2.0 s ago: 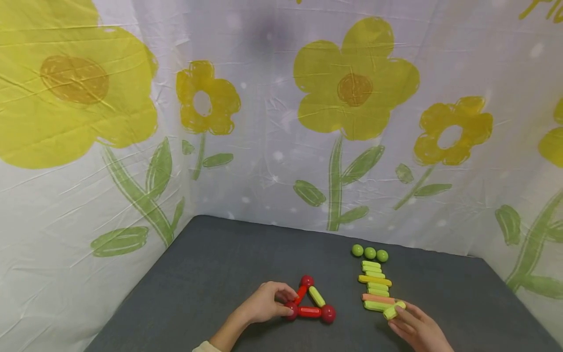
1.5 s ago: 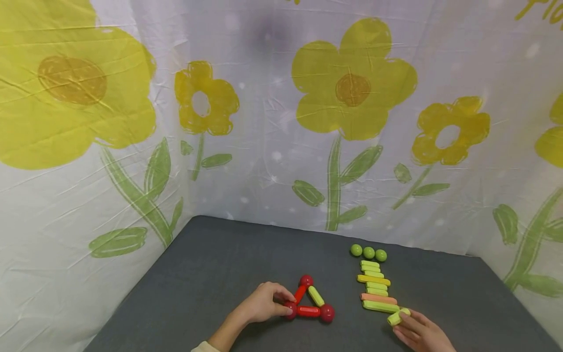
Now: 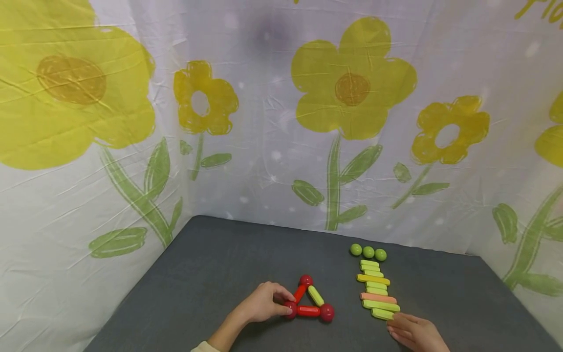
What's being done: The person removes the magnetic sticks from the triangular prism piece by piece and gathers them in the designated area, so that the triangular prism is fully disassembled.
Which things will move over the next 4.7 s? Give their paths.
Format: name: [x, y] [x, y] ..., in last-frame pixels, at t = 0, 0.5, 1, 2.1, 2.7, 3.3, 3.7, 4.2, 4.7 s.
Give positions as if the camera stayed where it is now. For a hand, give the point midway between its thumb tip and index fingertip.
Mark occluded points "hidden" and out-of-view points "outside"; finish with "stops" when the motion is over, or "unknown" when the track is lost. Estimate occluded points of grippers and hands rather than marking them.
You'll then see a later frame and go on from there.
red magnetic ball: [327, 312] [327, 312] [327, 312] [328, 314] [327, 316] [326, 317] [328, 319] [331, 322] [331, 323]
right hand: [384, 316] [386, 316] [364, 320] [316, 306] [314, 308] [314, 308] [314, 310] [314, 313] [318, 311]

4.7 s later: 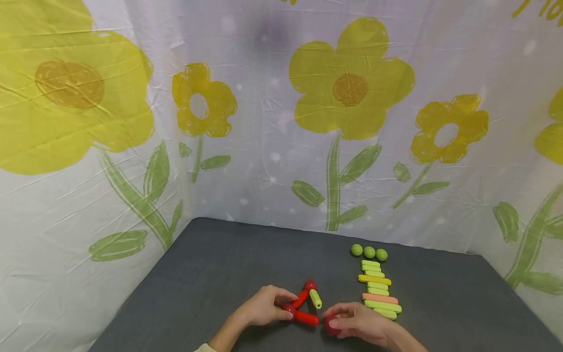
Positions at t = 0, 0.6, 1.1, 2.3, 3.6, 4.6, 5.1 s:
red magnetic ball: [333, 325] [350, 305] [358, 295] [397, 271] [394, 258] [393, 257] [390, 251]
right hand: [320, 312] [337, 296] [347, 286] [387, 265] [388, 253] stops

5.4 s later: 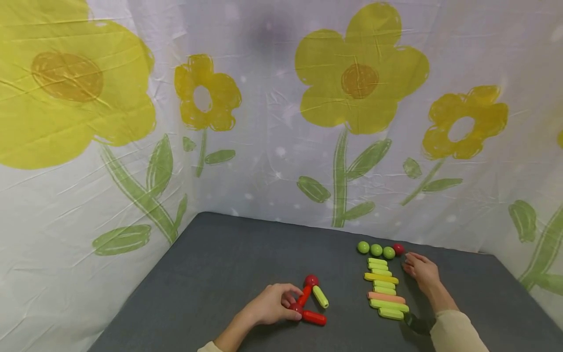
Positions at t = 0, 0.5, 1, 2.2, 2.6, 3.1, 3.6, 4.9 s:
right hand: [399, 253] [393, 252] [369, 255] [319, 282] [310, 286] [307, 288] [308, 288] [322, 285]

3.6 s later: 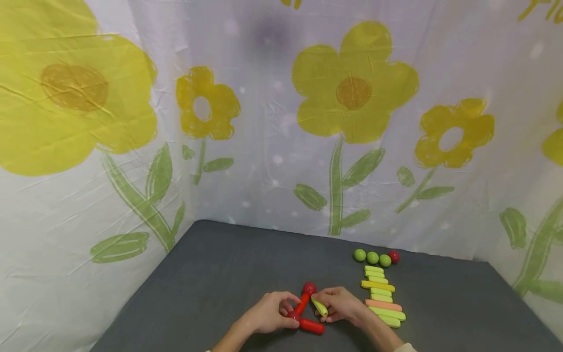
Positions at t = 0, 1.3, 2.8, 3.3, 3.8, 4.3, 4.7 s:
short light-green magnetic stick: [319, 305] [328, 305] [380, 318] [386, 324] [390, 328] stops
right hand: [305, 296] [319, 293] [373, 310] [380, 319] [387, 326] [392, 330] [393, 330]

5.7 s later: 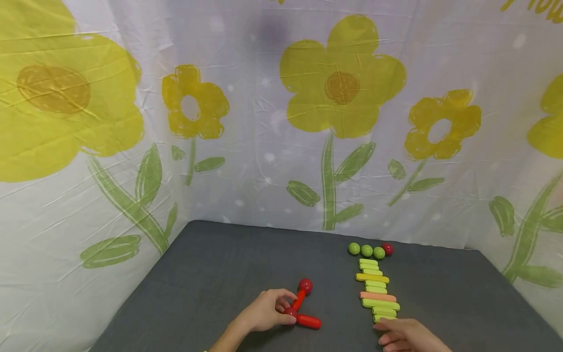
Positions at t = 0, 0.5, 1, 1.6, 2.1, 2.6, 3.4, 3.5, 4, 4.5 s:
short red magnetic stick: [309, 322] [310, 322] [308, 322] [309, 321] [308, 322] [306, 322] [306, 321] [308, 323] [311, 322] [322, 314]
right hand: [369, 323] [366, 323] [349, 313] [319, 303] [299, 311] [293, 316] [294, 316] [295, 318] [298, 318] [306, 309]

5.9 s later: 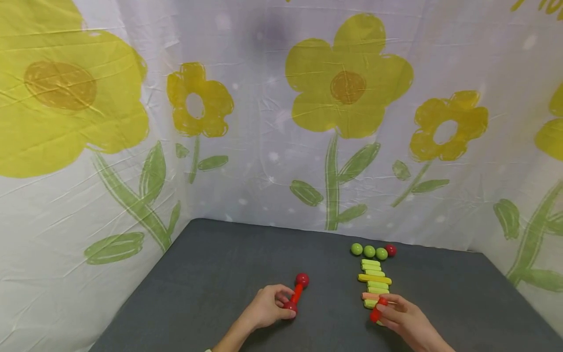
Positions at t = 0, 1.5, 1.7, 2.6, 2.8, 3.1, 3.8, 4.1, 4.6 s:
short red magnetic stick: [378, 311] [390, 332] [390, 330] [390, 330] [389, 329] [389, 329] hidden hidden hidden
right hand: [369, 298] [387, 328] [389, 328] [378, 337] [379, 336] [373, 335] [336, 316] [326, 303] [312, 280]

